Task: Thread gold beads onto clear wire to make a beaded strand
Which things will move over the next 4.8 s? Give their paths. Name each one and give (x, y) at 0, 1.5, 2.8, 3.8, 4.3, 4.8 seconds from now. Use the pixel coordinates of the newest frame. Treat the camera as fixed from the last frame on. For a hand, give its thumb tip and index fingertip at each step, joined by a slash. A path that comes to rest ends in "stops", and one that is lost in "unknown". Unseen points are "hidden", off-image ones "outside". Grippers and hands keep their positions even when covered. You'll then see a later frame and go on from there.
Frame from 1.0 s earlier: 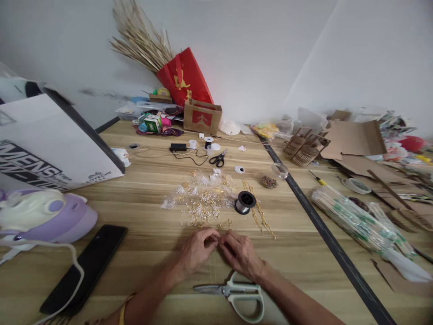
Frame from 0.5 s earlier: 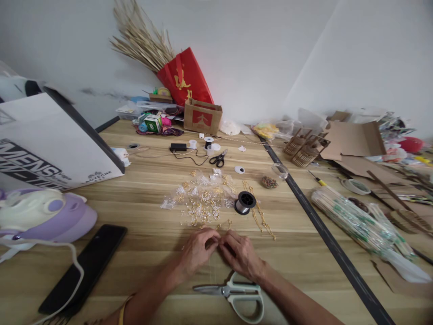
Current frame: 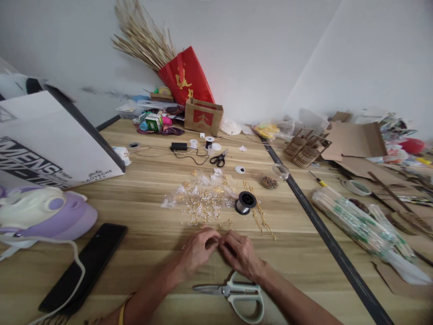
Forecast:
clear wire strand with beads: (219, 242) (220, 243) (219, 243) (217, 244) (213, 245) (210, 250)
left hand: (216, 242)/(221, 243) (217, 241)/(220, 248) (217, 242)/(220, 248) (211, 241)/(214, 249) (203, 246)/(207, 250) (200, 252)/(204, 257)

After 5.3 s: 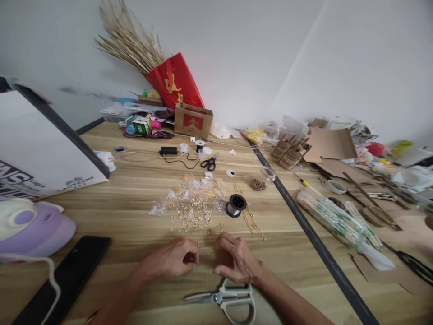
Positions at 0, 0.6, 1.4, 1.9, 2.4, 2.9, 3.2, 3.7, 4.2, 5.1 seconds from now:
clear wire strand with beads: (199, 260) (198, 277) (198, 281) (202, 264) (207, 258) (205, 256) (204, 257) (205, 256) (202, 252) (204, 238)
left hand: (188, 266)/(194, 270) (186, 282)/(193, 288) (188, 285)/(194, 292) (195, 267)/(201, 272) (199, 258)/(205, 261) (198, 259)/(203, 261) (197, 260)/(202, 262) (202, 256)/(204, 259) (199, 252)/(200, 257) (197, 240)/(200, 243)
right hand: (215, 274)/(216, 255) (245, 211)/(228, 197) (228, 208)/(229, 194) (202, 276)/(206, 263) (210, 258)/(210, 263) (209, 258)/(205, 263) (209, 259)/(206, 262) (210, 258)/(206, 261) (206, 255)/(202, 256) (207, 239)/(208, 244)

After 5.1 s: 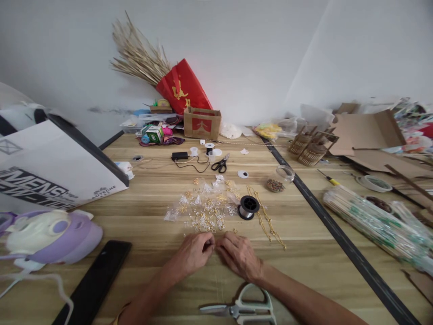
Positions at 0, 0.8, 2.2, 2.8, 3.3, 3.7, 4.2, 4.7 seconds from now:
clear wire strand with beads: (216, 246) (214, 249) (202, 254) stops
left hand: (209, 247)/(212, 251) (209, 250)/(212, 254) (206, 220)/(209, 223) (209, 218)/(210, 223) (209, 219)/(210, 224) (208, 220)/(210, 225) (207, 221)/(209, 223) (210, 229)/(208, 228)

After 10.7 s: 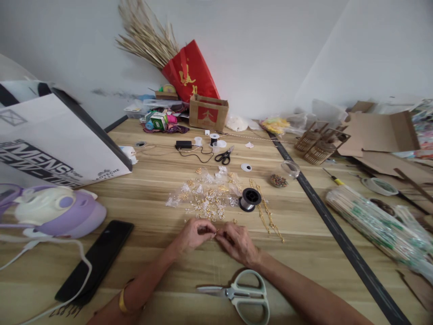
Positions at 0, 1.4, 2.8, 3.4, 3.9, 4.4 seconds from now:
clear wire strand with beads: (213, 237) (214, 238) (211, 235) (201, 239) stops
left hand: (214, 235)/(216, 236) (215, 233)/(214, 237) (211, 230)/(211, 234) (204, 215)/(207, 217) (208, 218)/(207, 224) (208, 218)/(210, 220)
right hand: (219, 237)/(219, 238) (219, 240)/(219, 241) (220, 234)/(218, 237) (222, 232)/(218, 233) (221, 232)/(219, 233) (224, 229)/(221, 232)

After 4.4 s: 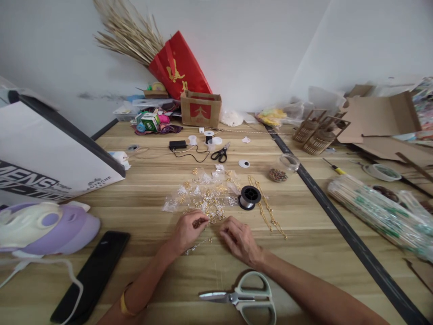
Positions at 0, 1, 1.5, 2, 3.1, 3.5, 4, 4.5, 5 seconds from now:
right hand: (223, 233)/(221, 235) (225, 229)/(224, 233) (225, 225)/(225, 229) stops

